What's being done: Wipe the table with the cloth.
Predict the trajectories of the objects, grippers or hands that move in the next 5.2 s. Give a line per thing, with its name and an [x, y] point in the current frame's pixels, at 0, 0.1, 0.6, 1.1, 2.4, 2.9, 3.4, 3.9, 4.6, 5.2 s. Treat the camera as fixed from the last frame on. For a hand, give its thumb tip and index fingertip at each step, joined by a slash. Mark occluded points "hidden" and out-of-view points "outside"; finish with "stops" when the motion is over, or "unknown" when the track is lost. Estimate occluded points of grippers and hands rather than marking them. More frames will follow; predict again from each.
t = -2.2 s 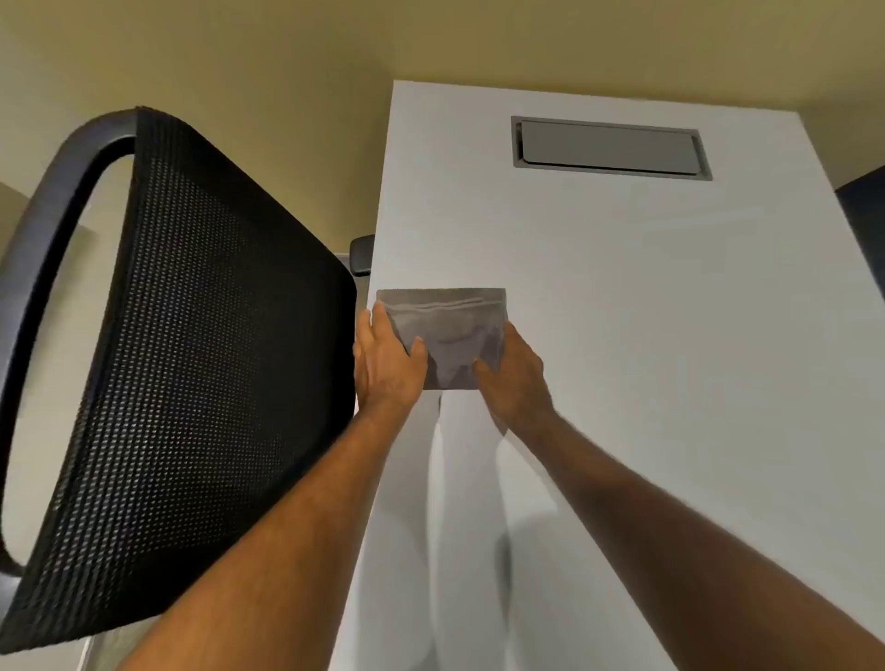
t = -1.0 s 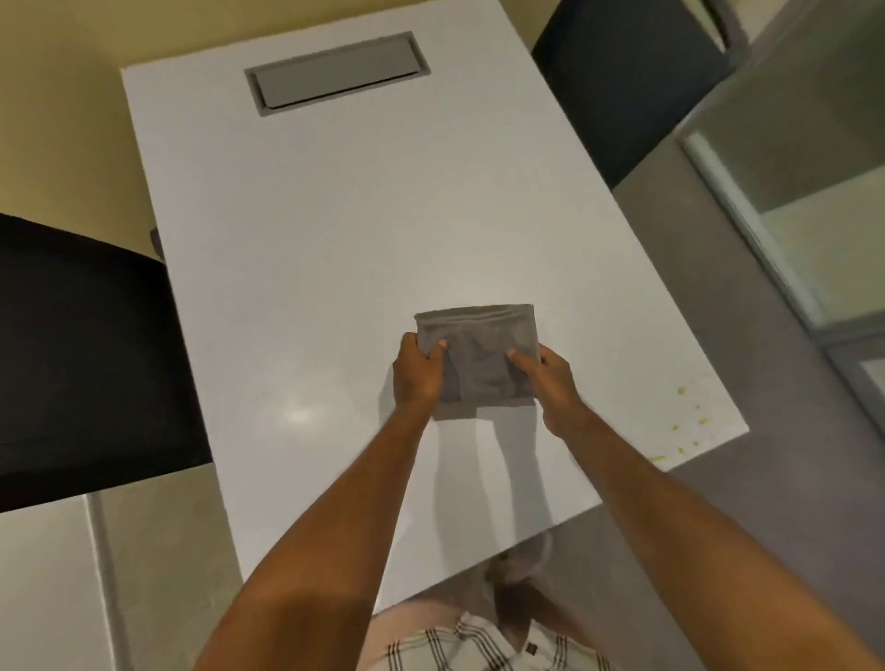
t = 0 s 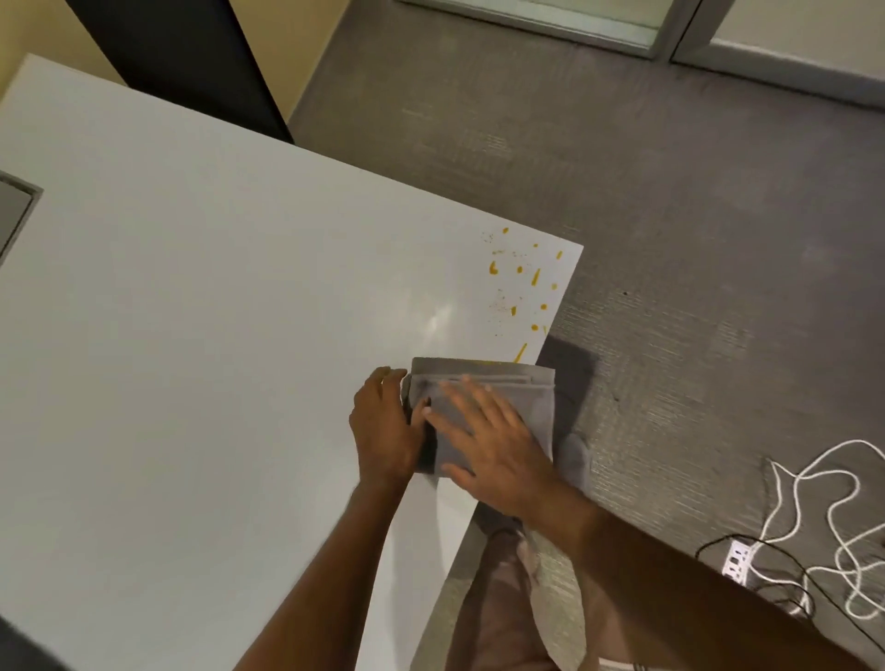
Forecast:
grey folded cloth: [484, 415] [484, 416] [486, 387] [509, 290] [550, 260] [489, 366] [487, 235] [480, 397] [436, 278] [376, 176]
left hand: [424, 391]/[405, 377] [408, 379]/[393, 369] [388, 333]/[368, 307] [390, 333]/[368, 306] [387, 335]/[367, 309] [387, 334]/[366, 308] [387, 333]/[366, 307] [385, 331]/[368, 306] [380, 324]/[356, 302] [386, 331]/[359, 302]
right hand: [445, 464]/[433, 403] [430, 454]/[419, 395] [442, 386]/[440, 349] [469, 276]/[473, 242] [512, 248]/[525, 216] [455, 395]/[459, 352] [440, 243]/[441, 210] [457, 443]/[448, 403] [391, 300]/[382, 265] [340, 170]/[346, 155]

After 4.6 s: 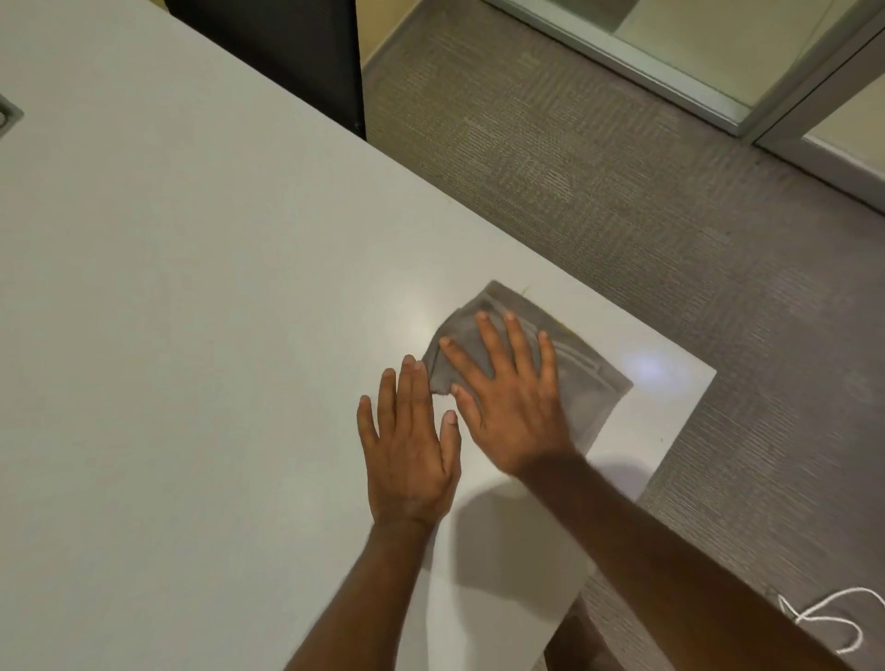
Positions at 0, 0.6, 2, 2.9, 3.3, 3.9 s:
grey folded cloth: [528, 371] [469, 212] [569, 405] [550, 585] [586, 549] [687, 410]
left hand: [442, 412]/[413, 370] [444, 418]/[415, 370] [443, 415]/[414, 369] [600, 430]/[594, 368] [617, 409]/[608, 350] [618, 406]/[605, 349]
right hand: [462, 383]/[460, 334] [428, 195]/[436, 176] [510, 438]/[524, 383] [523, 628]/[568, 594] [559, 571]/[611, 548] [673, 417]/[704, 404]

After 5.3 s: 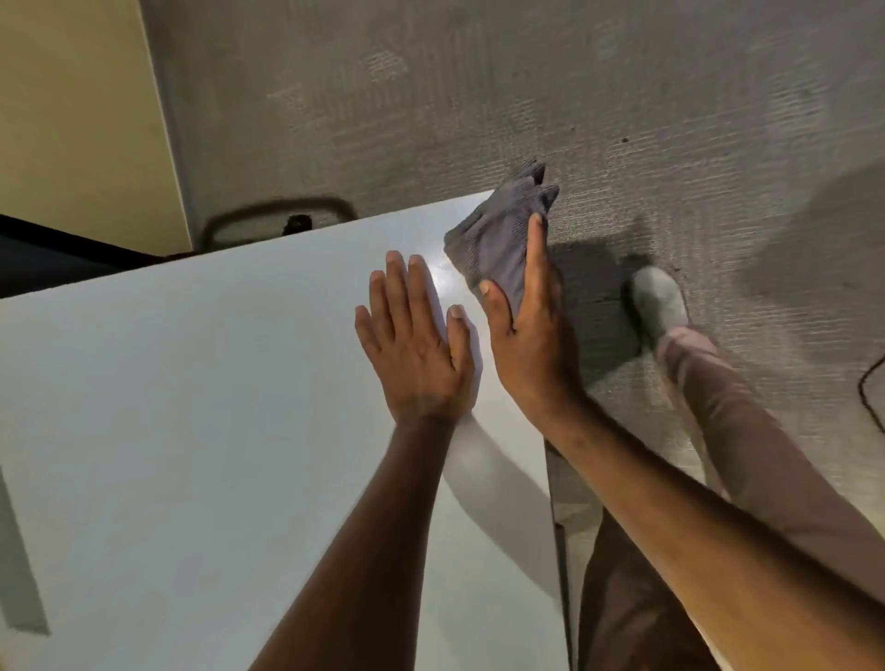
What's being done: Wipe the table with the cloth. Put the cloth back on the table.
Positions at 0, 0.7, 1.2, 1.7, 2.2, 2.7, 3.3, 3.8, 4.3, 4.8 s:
grey folded cloth: [503, 242] [462, 189] [434, 200] [313, 217] [264, 227] [336, 220] [172, 251] [295, 229] [407, 274] [432, 341]
left hand: [448, 309]/[407, 262] [428, 281]/[371, 262] [313, 286]/[266, 297] [287, 286]/[242, 290] [288, 289]/[243, 291] [280, 275]/[245, 290] [307, 281]/[252, 290] [288, 283]/[253, 295] [348, 347]/[344, 335] [388, 398]/[396, 404]
right hand: [487, 272]/[541, 216] [470, 197]/[467, 170] [429, 214]/[413, 183] [314, 236]/[305, 199] [286, 245]/[277, 205] [342, 238]/[342, 201] [179, 269]/[169, 230] [317, 249]/[294, 200] [411, 340]/[376, 303] [470, 305]/[486, 243]

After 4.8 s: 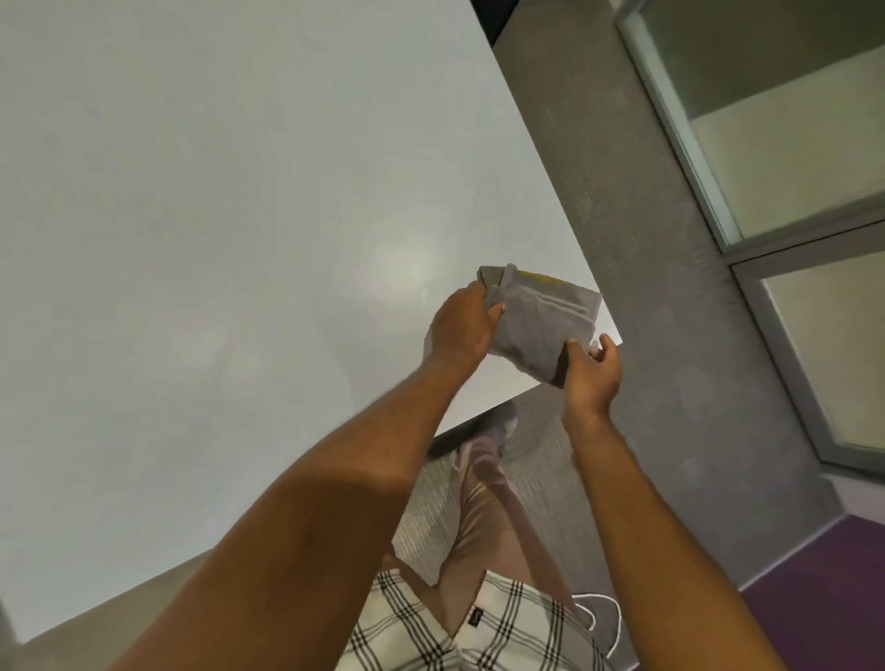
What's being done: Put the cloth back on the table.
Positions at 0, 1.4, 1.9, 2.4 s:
grey folded cloth: [538, 321] [118, 285] outside outside
left hand: [500, 303]/[483, 306] outside outside outside
right hand: [571, 340]/[595, 337] [162, 229]/[199, 241] outside outside

